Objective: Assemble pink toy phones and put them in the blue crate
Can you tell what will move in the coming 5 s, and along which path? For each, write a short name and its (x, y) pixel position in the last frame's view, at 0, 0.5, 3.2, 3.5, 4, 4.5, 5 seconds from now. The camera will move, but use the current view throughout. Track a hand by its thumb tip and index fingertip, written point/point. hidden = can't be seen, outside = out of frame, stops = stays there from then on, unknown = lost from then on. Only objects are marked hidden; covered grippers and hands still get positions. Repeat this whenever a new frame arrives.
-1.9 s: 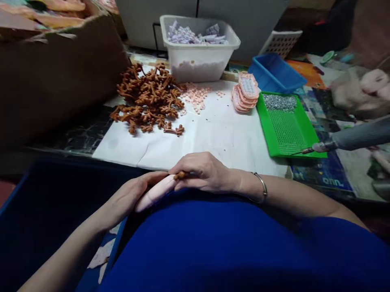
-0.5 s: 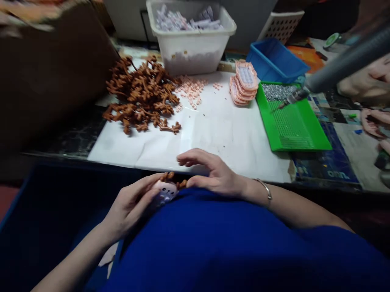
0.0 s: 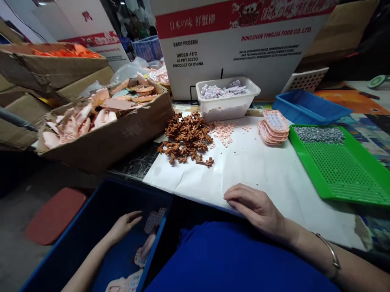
pink toy phone back shell: hidden hidden (11, 56) outside (38, 41) (207, 92) (257, 200)
green and brown circuit board: hidden hidden hidden hidden (86, 98) (204, 136) (257, 176)
small round speaker: hidden hidden (75, 107) (80, 109) (96, 113) (218, 153) (292, 190)
left hand: (148, 214)/(146, 216) (98, 94)/(91, 89) outside outside outside/(8, 10) (181, 90)/(199, 82) (240, 210)/(255, 215)
right hand: (229, 199)/(223, 202) (230, 196)/(225, 203) (81, 102)/(68, 100) unknown

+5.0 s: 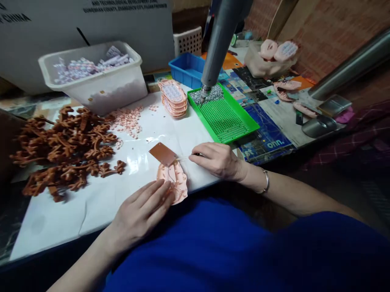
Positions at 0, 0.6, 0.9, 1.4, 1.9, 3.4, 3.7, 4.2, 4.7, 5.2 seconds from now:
pink toy phone back shell: (172, 181) (180, 180) (182, 177) (180, 177) (178, 177) (181, 176) (183, 179) (181, 178) (181, 172) (181, 172)
green and brown circuit board: (163, 153) (163, 153) (163, 153) (163, 153) (163, 153) (199, 162) (202, 158) (211, 171) (214, 169) (214, 167)
small round speaker: (196, 154) (199, 162) (196, 176) (192, 177) (192, 177) hidden (195, 172) stops
left hand: (158, 202)/(173, 196) (161, 192)/(176, 185) (176, 190)/(184, 187) (175, 188)/(183, 184) (179, 192)/(182, 186) (192, 192)/(202, 186) (185, 185)/(187, 184) (186, 183)/(189, 182) (188, 180)/(189, 179) (188, 177)/(187, 181)
right hand: (196, 158)/(188, 162) (197, 161)/(195, 163) (196, 173)/(194, 176) (195, 174)/(191, 173) (192, 177)/(189, 176) (200, 152)/(199, 149) (203, 163)/(199, 142) (211, 172)/(211, 165) (215, 167)/(211, 169) (216, 164)/(213, 165)

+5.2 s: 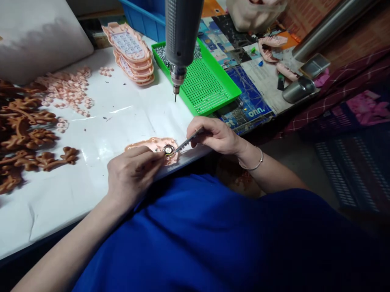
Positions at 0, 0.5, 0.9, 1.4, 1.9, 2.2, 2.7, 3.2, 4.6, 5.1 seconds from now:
green and brown circuit board: (188, 140) (186, 134) (181, 143) (159, 137) (160, 137) (158, 138) (162, 135) (161, 138) (155, 140) (156, 138)
right hand: (193, 138)/(189, 139) (189, 135)/(184, 125) (189, 137)/(174, 144) (159, 134)/(151, 125) (159, 129)/(143, 123) (161, 132)/(143, 127) (163, 127)/(151, 121) (162, 130)/(145, 123) (157, 130)/(137, 130) (157, 128)/(136, 124)

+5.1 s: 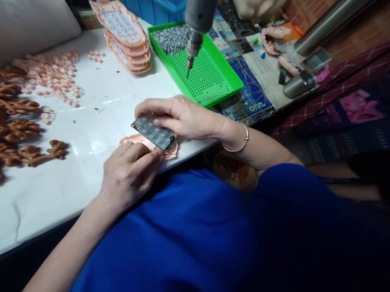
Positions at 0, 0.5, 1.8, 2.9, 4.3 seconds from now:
pink toy phone back shell: (149, 145) (149, 144) (151, 151) (148, 151) (169, 141)
green and brown circuit board: (154, 132) (153, 135) (155, 147) (149, 149) (167, 139)
left hand: (159, 157)/(162, 155) (159, 154)/(162, 157) (150, 162)/(114, 121) (147, 162)/(134, 140) (161, 152)/(178, 145)
right hand: (155, 121)/(132, 116) (151, 123)/(131, 124) (144, 139)/(140, 138) (149, 163)/(142, 145) unknown

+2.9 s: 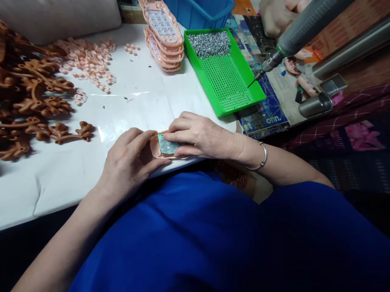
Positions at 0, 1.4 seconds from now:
pink toy phone back shell: (171, 147) (190, 140)
green and brown circuit board: (171, 144) (189, 138)
left hand: (169, 157)/(159, 134) (181, 149)/(198, 145)

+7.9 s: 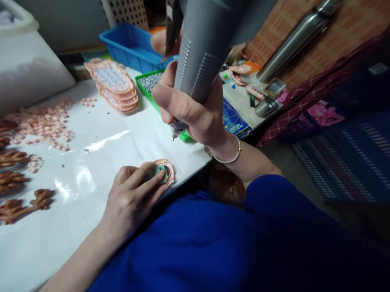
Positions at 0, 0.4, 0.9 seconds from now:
pink toy phone back shell: (158, 174) (163, 164) (163, 162)
green and brown circuit board: (160, 172) (163, 162) (162, 161)
grey electric screwdriver: (204, 49) (227, 18) (224, 31)
left hand: (164, 183)/(165, 175) (166, 173)/(169, 164) (166, 173)/(169, 162)

